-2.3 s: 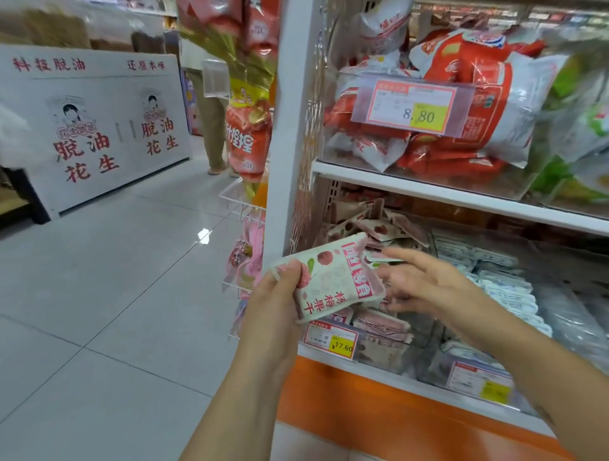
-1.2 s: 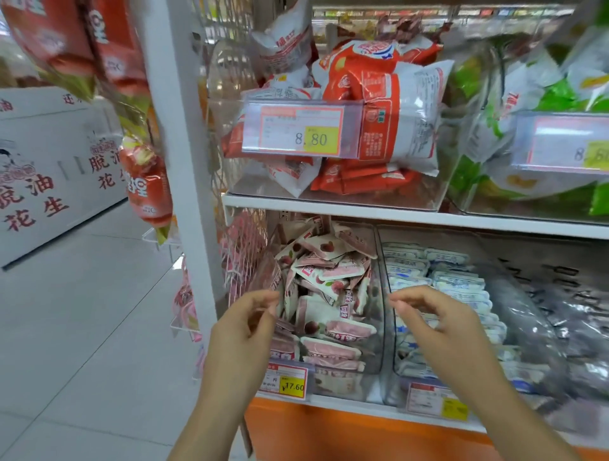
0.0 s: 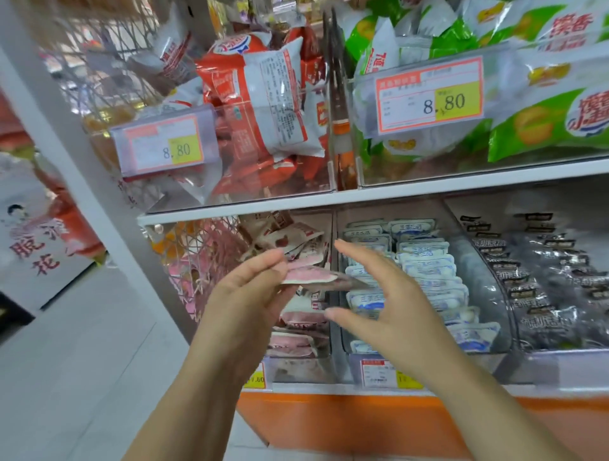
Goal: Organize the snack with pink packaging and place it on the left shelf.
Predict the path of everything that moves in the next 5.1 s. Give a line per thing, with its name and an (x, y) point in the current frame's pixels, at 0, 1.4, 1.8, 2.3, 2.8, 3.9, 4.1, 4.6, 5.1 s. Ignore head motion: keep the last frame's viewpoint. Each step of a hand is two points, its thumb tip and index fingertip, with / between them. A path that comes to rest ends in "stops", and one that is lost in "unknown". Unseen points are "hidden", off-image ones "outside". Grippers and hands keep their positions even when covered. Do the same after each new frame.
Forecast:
pink and white snack packet: (317, 277) (361, 302) (324, 341) (223, 371) (224, 295) (224, 317) (227, 300) stops
pink and white snack packet: hidden (306, 293) (270, 316) (218, 349) hidden hidden hidden hidden hidden
pink and white snack packet: hidden hidden hidden hidden hidden (257, 262) (255, 258) (251, 248) (280, 295)
left hand: (285, 269)/(290, 255) (288, 295)/(309, 290) (335, 349)/(329, 320) (253, 373)/(254, 323) (192, 320)/(193, 294) (198, 307)/(205, 289) (207, 306)/(219, 286) (203, 305)/(213, 284) (229, 312)/(244, 291)
right hand: (324, 305)/(324, 248) (358, 277)/(374, 250) (325, 319)/(338, 289) (246, 372)/(247, 341) (241, 291)/(255, 277) (217, 302)/(227, 306) (250, 274)/(246, 276) (274, 239)/(271, 240) (299, 279)/(308, 292)

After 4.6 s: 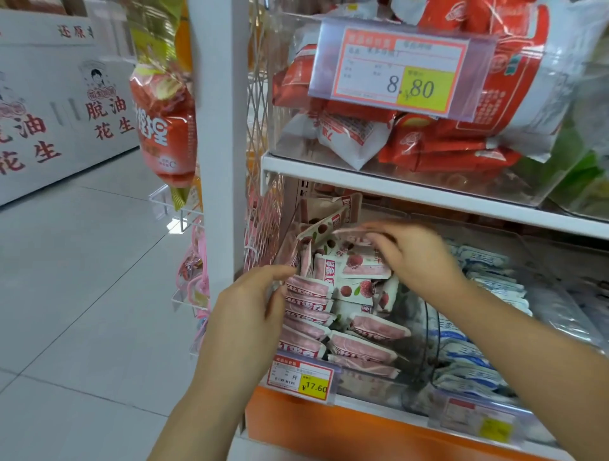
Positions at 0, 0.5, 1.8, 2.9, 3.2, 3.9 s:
pink and white snack packet: (356, 235) (380, 300) (375, 312) stops
pink and white snack packet: (364, 263) (364, 263) (352, 256) (286, 288) (263, 271) (289, 278)
pink and white snack packet: (343, 280) (343, 280) (343, 280) (343, 280) (348, 284) (338, 301)
left hand: (279, 285)/(297, 264) (310, 302)/(333, 282) (309, 288)/(333, 273) (289, 287)/(294, 260) (269, 275)/(272, 241) (338, 294)/(323, 259)
right hand: (368, 231)/(358, 229) (386, 285)/(403, 304) (354, 283)/(353, 229) (344, 256)/(336, 233) (333, 282)/(337, 269) (334, 277)/(337, 260)

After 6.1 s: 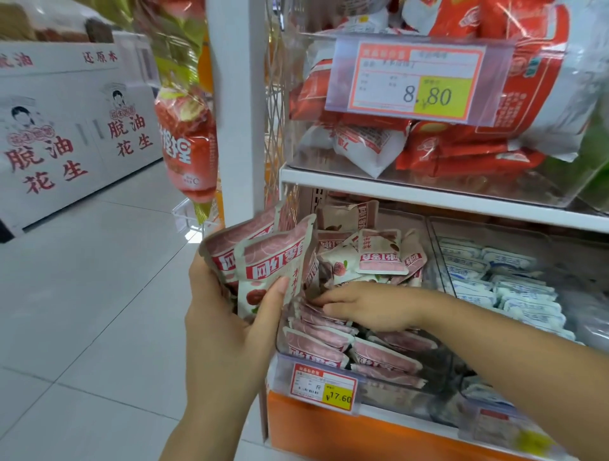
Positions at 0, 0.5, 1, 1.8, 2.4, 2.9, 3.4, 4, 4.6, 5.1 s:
pink and white snack packet: hidden (230, 250) (226, 253) (216, 258) (314, 314) (359, 307) (388, 344) (339, 348) (336, 348) (338, 327)
pink and white snack packet: hidden (268, 268) (266, 271) (259, 271) (356, 342) (402, 325) (415, 346) (407, 346) (383, 337) (385, 332)
pink and white snack packet: hidden (319, 272) (343, 273) (325, 286) hidden hidden hidden hidden (339, 272) (339, 272)
right hand: (322, 307)/(311, 305) (316, 264)/(318, 285) (356, 278)/(347, 277) (307, 285)/(305, 281) (395, 376)/(375, 370) (428, 380)/(431, 316) (414, 338)/(450, 333) (404, 333)/(422, 318) (396, 373)/(383, 352) (406, 382)/(384, 366)

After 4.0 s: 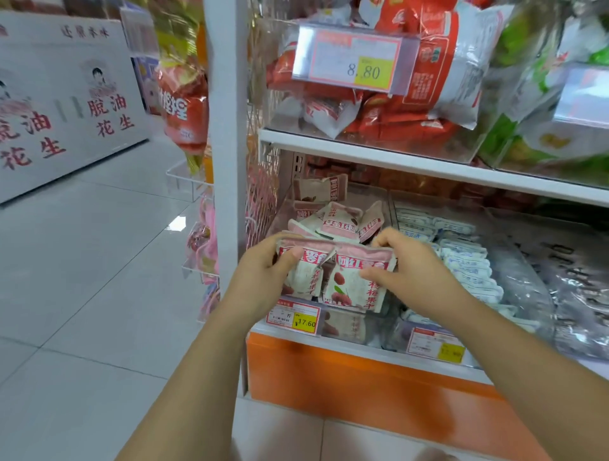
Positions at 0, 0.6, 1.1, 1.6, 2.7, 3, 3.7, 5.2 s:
pink and white snack packet: (358, 278) (343, 277) (349, 276) stops
bunch of pink and white snack packets: (338, 222) (338, 222) (338, 222) (338, 222) (362, 203) (405, 232) (457, 236) (457, 240)
left hand: (301, 243)/(314, 239) (278, 271)/(292, 257) (288, 307)/(291, 282) (311, 307)/(292, 277) (347, 186)/(351, 191) (394, 209)/(400, 202) (377, 201)/(367, 208) (374, 252)/(358, 268)
right hand: (356, 266)/(369, 254) (349, 300)/(341, 288) (358, 310)/(342, 298) (357, 318)/(340, 301) (429, 239)/(428, 226) (410, 249)/(433, 201) (464, 237)/(466, 230) (467, 235)/(456, 229)

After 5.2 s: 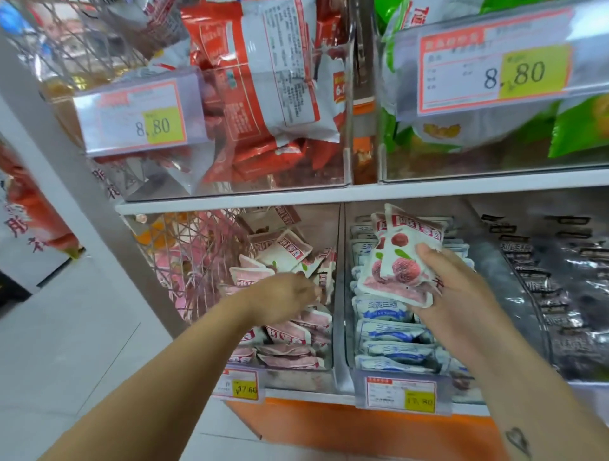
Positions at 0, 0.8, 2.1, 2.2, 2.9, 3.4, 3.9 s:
bunch of pink and white snack packets: (404, 257) (396, 255) (394, 252) (393, 252) (387, 253) stops
pink and white snack packet: hidden (299, 242) (359, 249) (356, 250) (356, 251) stops
left hand: (319, 285)/(309, 306) (285, 244)/(283, 253) (318, 270)/(320, 242) (317, 268)/(321, 252) (312, 293)/(307, 309) (327, 322)/(323, 273) (323, 313)/(321, 272)
right hand: (410, 251)/(401, 242) (396, 244)/(385, 235) (396, 237)/(382, 233) (394, 237)/(381, 233) (397, 236)/(373, 235) (393, 237)/(370, 235) (392, 239)/(369, 236)

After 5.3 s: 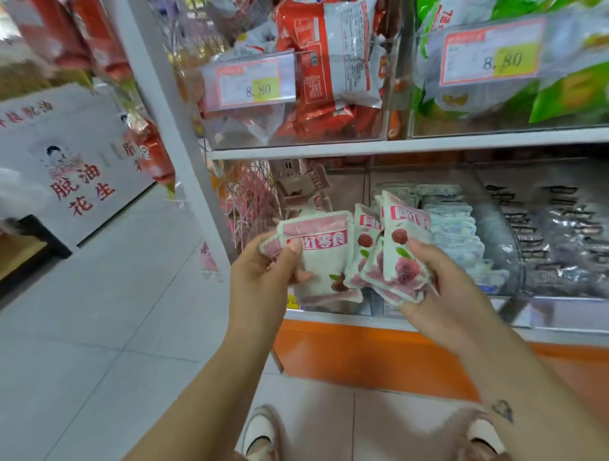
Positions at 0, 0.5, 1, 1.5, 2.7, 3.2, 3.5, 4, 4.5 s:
bunch of pink and white snack packets: (398, 249) (393, 282) (392, 279) (338, 294) (389, 274) (406, 231) (418, 203) (411, 198) (412, 199)
pink and white snack packet: (363, 245) (362, 264) hidden hidden hidden hidden hidden hidden hidden
small stack of pink and white snack packets: (317, 257) (321, 292) (330, 260) (295, 295) (349, 262) (374, 223) (386, 200) stops
left hand: (295, 241)/(300, 239) (298, 257)/(304, 263) (337, 240)/(334, 264) (291, 272)/(330, 270) (394, 293)/(376, 249) (402, 234)/(396, 222) (331, 213)/(336, 213) (335, 241)/(350, 233) (348, 248)/(347, 228)
right hand: (377, 279)/(397, 236) (399, 264)/(380, 265) (406, 253)/(388, 251) (358, 279)/(333, 276) (413, 298)/(370, 272) (414, 232)/(377, 227) (412, 195)/(399, 193) (413, 193)/(397, 197) (418, 194)/(398, 196)

